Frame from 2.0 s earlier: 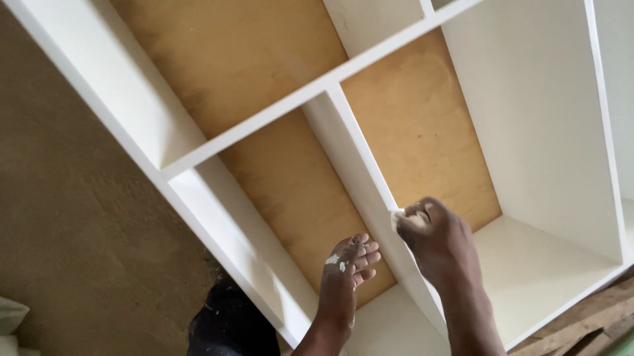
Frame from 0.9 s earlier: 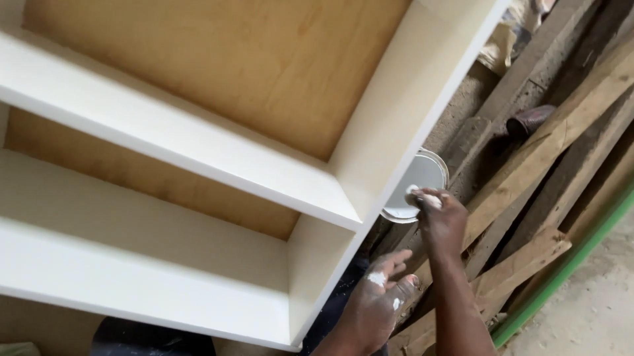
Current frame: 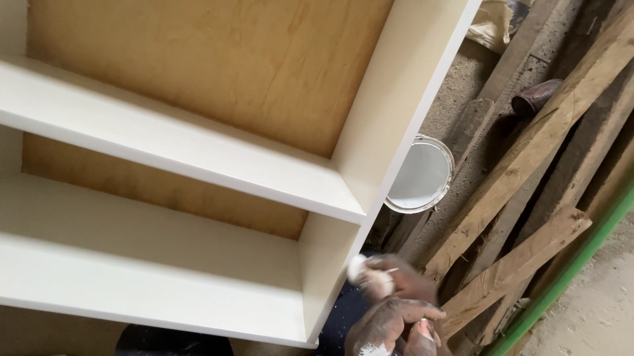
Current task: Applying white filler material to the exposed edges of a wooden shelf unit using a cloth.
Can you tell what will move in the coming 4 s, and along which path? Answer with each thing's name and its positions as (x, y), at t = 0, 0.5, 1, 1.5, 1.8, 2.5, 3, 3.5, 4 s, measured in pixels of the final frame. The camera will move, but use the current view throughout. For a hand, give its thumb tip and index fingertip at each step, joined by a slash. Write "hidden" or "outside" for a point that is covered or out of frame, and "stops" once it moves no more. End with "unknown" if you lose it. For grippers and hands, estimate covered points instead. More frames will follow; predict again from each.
small white cloth wad: (365, 272) (415, 167) (413, 172) (412, 177) (407, 186) (412, 185) (417, 239) (379, 240) (310, 220)
left hand: (431, 344)/(443, 313) (415, 256)/(402, 228) (411, 249)/(391, 226) (410, 247)/(390, 223) (411, 248)/(391, 225) (365, 307)/(384, 299) (291, 263)/(304, 277) (282, 251)/(300, 251) (275, 235)/(287, 242)
right hand: (386, 243)/(395, 231) (411, 166)/(408, 162) (409, 165)/(405, 169) (429, 180)/(422, 177) (416, 182)/(411, 177) (419, 177)/(417, 177) (431, 227)/(418, 223) (372, 248)/(388, 235) (298, 214)/(319, 209)

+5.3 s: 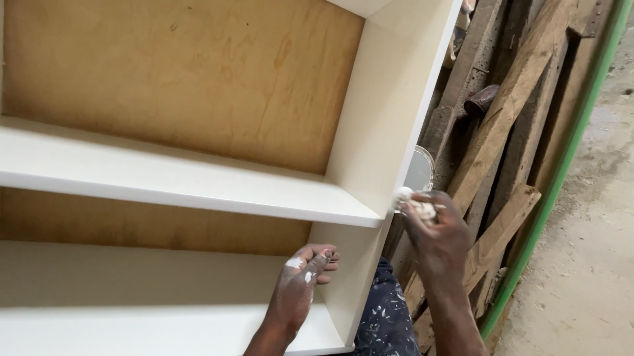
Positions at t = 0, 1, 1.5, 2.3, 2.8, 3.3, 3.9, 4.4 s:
small white cloth wad: (409, 202) (406, 199) (386, 234) (143, 202) outside outside (179, 190) (439, 188)
left hand: (324, 251)/(337, 252) (334, 259)/(343, 258) (311, 258)/(324, 256) (126, 249)/(152, 239) (13, 261)/(50, 237) (13, 271)/(44, 247) (180, 274)/(211, 263) (442, 270)/(436, 245)
right hand: (406, 207)/(414, 197) (396, 200)/(401, 209) (387, 238)/(392, 234) (136, 200)/(155, 208) outside outside (182, 189)/(193, 182) (434, 193)/(440, 183)

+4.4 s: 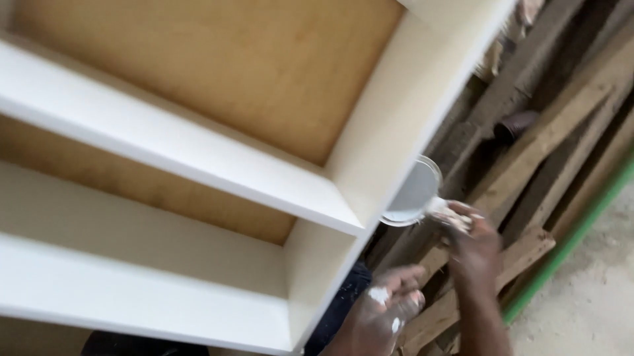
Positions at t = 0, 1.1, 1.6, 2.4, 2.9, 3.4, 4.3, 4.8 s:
small white cloth wad: (442, 210) (393, 183) (392, 197) (424, 210) (247, 183) outside outside outside
left hand: (418, 299)/(421, 270) (401, 246)/(378, 224) (399, 245)/(379, 223) (380, 316)/(406, 297) (135, 237)/(180, 208) outside outside outside
right hand: (435, 213)/(444, 204) (406, 183)/(400, 179) (399, 198)/(396, 187) (427, 194)/(419, 196) (250, 187)/(264, 167) outside outside outside

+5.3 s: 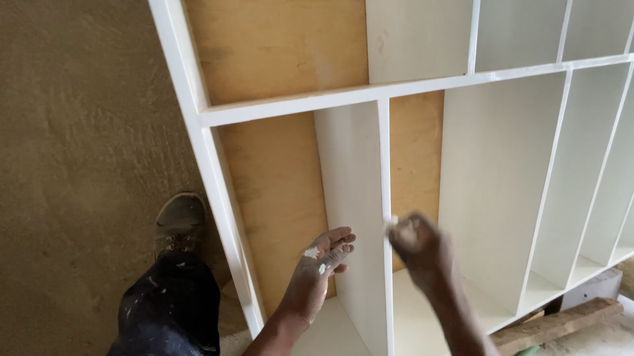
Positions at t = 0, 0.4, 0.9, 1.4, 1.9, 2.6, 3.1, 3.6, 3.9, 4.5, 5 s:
small white cloth wad: (395, 226) (398, 326) (394, 291) (410, 112) (391, 176) (401, 350) outside outside outside outside outside
left hand: (342, 247)/(352, 232) (351, 264)/(357, 250) (354, 269)/(358, 254) (345, 245)/(354, 233) (347, 260)/(355, 246) (364, 343)/(364, 326) outside outside outside outside outside
right hand: (391, 229)/(403, 235) (400, 327)/(404, 335) (396, 288)/(395, 293) (409, 110)/(433, 122) (386, 170)/(400, 182) (399, 350)/outside outside outside outside outside outside

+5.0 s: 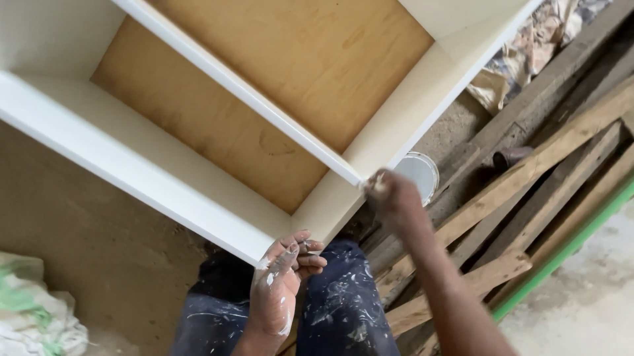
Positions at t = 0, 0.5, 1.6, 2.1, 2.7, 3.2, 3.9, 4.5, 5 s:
small white cloth wad: (371, 184) (332, 240) (402, 222) (417, 175) (455, 172) (541, 141) (606, 22) (618, 42) (568, 41)
open can of white filler: (411, 179) (411, 179) (411, 179) (411, 179) (432, 170) (500, 137) (553, 40) (545, 38) (545, 38)
left hand: (294, 249)/(307, 235) (277, 253)/(292, 241) (361, 249)/(371, 253) (395, 208)/(376, 199) (422, 180)/(387, 171) (489, 148)/(444, 135) (555, 52)/(530, 39) (554, 82)/(516, 84) (583, 58)/(549, 69)
right hand: (365, 187)/(367, 191) (329, 243)/(332, 239) (398, 224)/(408, 219) (414, 177)/(422, 177) (451, 176)/(450, 173) (543, 150)/(540, 144) (598, 27)/(596, 25) (617, 43)/(622, 47) (570, 38)/(568, 45)

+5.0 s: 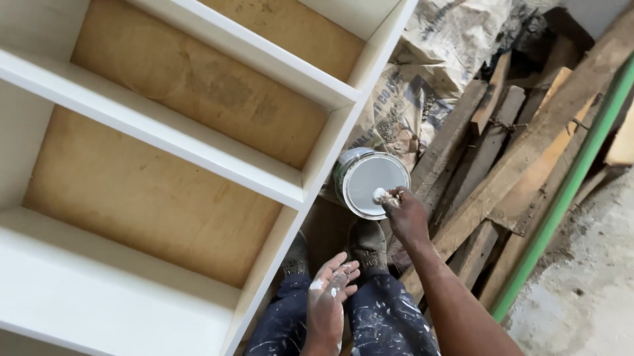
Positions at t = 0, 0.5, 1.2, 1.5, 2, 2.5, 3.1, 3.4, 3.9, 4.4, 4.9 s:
small white cloth wad: (382, 197) (371, 170) (367, 179) (364, 185) (361, 196) (362, 194) (348, 222) (325, 220) (318, 233) (294, 273) (246, 326)
left hand: (345, 270)/(344, 254) (360, 249)/(363, 238) (359, 249)/(363, 238) (356, 249)/(360, 238) (351, 248)/(357, 239) (342, 247)/(349, 237) (302, 215)/(287, 227) (300, 212)/(288, 222) (290, 230)/(286, 221) (287, 353)/(270, 322) outside
right hand: (379, 198)/(386, 197) (371, 173)/(370, 183) (378, 179)/(372, 177) (376, 191)/(372, 187) (368, 186)/(369, 187) (369, 180)/(367, 190) (351, 209)/(343, 211) (327, 207)/(330, 210) (333, 236)/(318, 217) (292, 287)/(302, 261) (246, 333)/(248, 320)

